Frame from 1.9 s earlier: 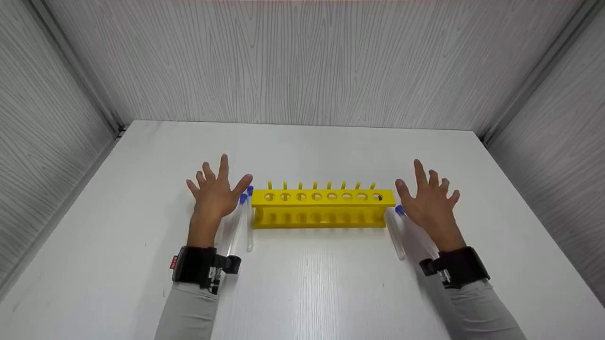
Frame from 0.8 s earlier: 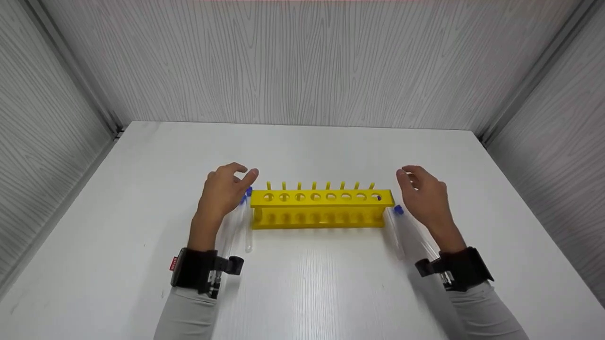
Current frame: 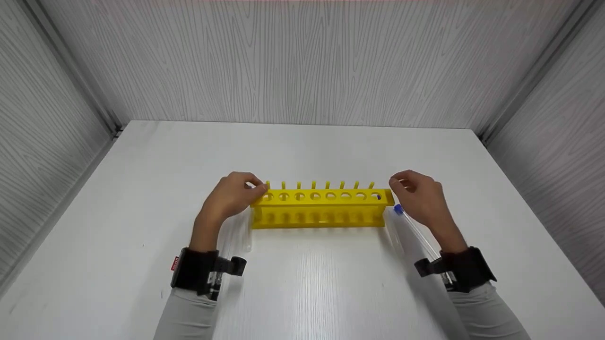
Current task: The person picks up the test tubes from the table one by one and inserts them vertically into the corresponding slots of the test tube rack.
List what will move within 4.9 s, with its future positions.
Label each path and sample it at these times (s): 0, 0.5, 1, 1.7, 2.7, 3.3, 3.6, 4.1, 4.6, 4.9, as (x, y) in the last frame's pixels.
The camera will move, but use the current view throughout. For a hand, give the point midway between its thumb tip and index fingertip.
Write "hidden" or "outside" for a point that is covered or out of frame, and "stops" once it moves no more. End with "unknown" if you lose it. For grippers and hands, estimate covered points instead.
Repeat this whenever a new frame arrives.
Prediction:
right hand: (388, 176) (384, 182) (381, 185) (380, 186) (380, 187) (381, 187) (381, 184) (391, 181) (393, 190) (395, 198)

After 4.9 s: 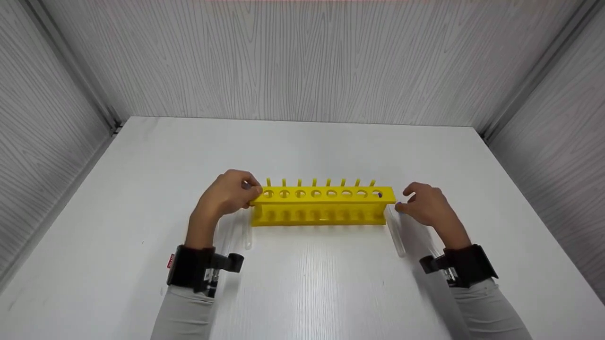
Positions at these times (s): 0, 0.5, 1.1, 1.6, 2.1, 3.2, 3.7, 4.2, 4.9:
clear test tube with blue cap: (417, 230) (417, 230) (417, 230) (417, 229) (417, 230) (416, 225) (416, 219) (415, 215) (416, 206)
right hand: (396, 196) (402, 207) (406, 217) (406, 218) (409, 219) (408, 214) (408, 208) (407, 202) (408, 191)

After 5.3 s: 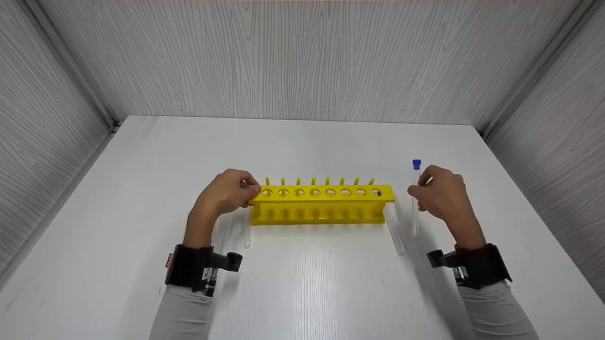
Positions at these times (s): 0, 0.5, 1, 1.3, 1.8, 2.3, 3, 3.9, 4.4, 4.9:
clear test tube with blue cap: (415, 198) (415, 193) (413, 187) (413, 185) (411, 180) (411, 173) (408, 169) (399, 170) (394, 173) (389, 177)
right hand: (412, 185) (413, 178) (414, 171) (414, 170) (411, 166) (412, 160) (410, 157) (400, 162) (394, 166) (390, 171)

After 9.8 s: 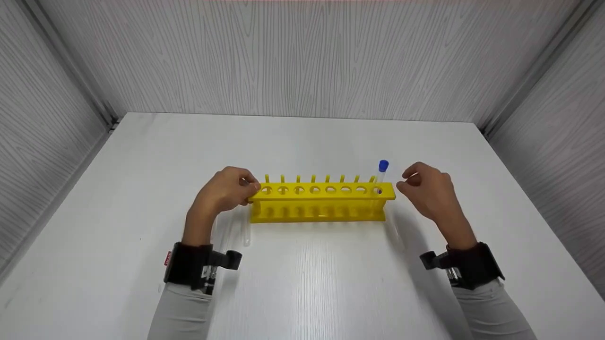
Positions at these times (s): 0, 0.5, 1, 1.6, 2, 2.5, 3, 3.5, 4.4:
right hand: (396, 176) (394, 186) (388, 194) (387, 199) (387, 201) (387, 203) stops

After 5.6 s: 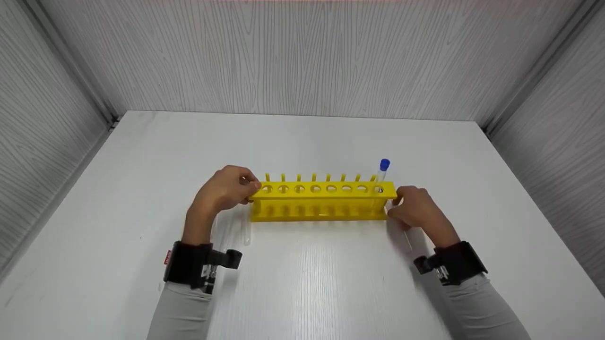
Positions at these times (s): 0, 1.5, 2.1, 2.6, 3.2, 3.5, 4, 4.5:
clear test tube with blue cap: (397, 220) (407, 205) (409, 198) (406, 192) (403, 187) (400, 186) (397, 184) (393, 181)
right hand: (387, 205) (398, 194) (402, 185) (400, 180) (399, 175) (397, 175) (393, 174) (391, 173)

